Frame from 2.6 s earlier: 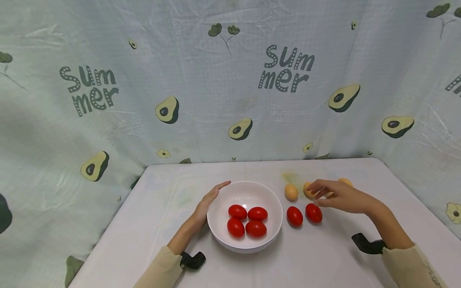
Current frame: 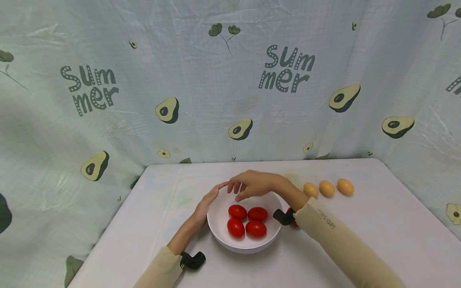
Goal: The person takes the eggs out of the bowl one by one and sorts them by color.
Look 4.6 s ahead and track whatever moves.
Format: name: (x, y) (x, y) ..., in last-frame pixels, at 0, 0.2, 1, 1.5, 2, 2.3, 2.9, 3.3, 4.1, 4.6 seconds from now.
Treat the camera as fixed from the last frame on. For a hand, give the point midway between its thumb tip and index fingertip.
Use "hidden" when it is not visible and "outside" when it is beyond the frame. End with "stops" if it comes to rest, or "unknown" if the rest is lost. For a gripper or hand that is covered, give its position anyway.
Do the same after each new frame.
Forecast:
red egg: (238, 212) (238, 212) (238, 214) (238, 213) (239, 207) (243, 203) (263, 198) (283, 196) (316, 199) (331, 201)
right hand: (230, 198) (228, 203) (231, 216) (232, 215) (233, 209) (237, 205) (256, 201) (276, 198) (309, 200) (323, 200)

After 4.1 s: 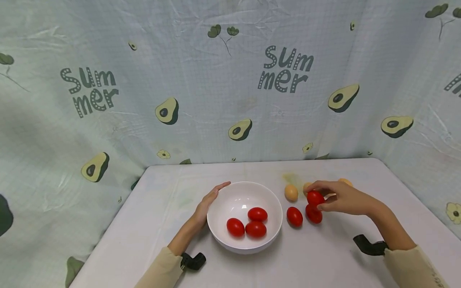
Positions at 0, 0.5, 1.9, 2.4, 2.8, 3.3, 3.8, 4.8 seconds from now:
red egg: (316, 199) (330, 201) (334, 209) stops
right hand: (308, 200) (322, 200) (328, 208) (329, 208) (329, 208) (331, 207) (331, 199) (287, 193)

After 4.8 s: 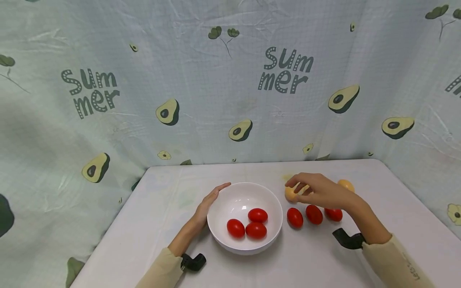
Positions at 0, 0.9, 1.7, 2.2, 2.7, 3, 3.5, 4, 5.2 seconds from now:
red egg: (236, 228) (236, 228) (236, 228) (236, 230) (236, 230) (235, 227) (240, 213) (255, 205) (302, 193)
right hand: (287, 194) (232, 203) (225, 222) (227, 230) (228, 232) (228, 229) (234, 215) (248, 208) (294, 193)

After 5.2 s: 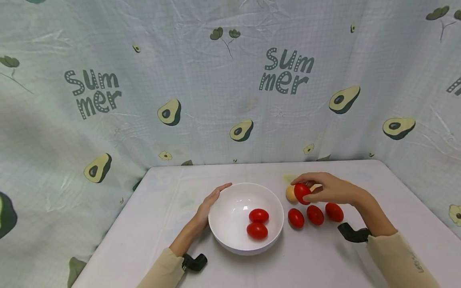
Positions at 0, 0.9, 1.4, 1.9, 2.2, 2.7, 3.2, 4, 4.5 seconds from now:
red egg: (303, 194) (336, 199) (352, 205) (354, 210) (354, 211) (353, 210) (349, 211) stops
right hand: (294, 193) (330, 197) (345, 202) (346, 206) (347, 207) (347, 206) (346, 208) (346, 206) (336, 194)

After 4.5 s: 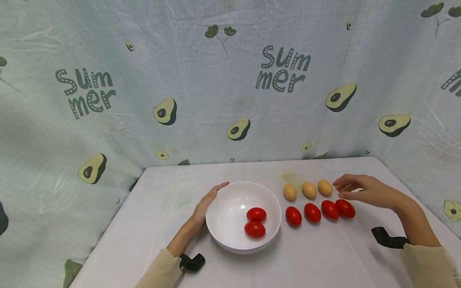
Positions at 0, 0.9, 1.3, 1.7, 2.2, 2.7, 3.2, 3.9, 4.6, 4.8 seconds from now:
red egg: (256, 214) (256, 214) (256, 214) (256, 214) (256, 214) (248, 215) (246, 215) (247, 202) (272, 191) (280, 192)
right hand: (332, 191) (285, 191) (258, 196) (242, 204) (242, 214) (240, 217) (239, 218) (240, 204) (265, 192) (272, 193)

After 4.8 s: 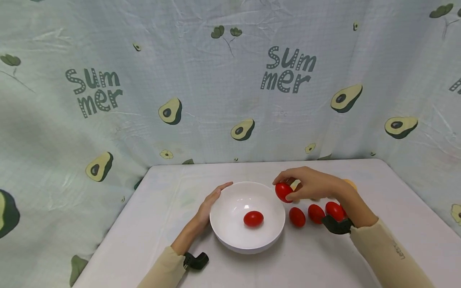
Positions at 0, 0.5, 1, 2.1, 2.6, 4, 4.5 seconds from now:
red egg: (285, 193) (308, 194) (328, 194) (364, 199) (369, 205) (368, 207) (368, 209)
right hand: (277, 193) (301, 193) (321, 193) (356, 196) (362, 200) (362, 203) (363, 198)

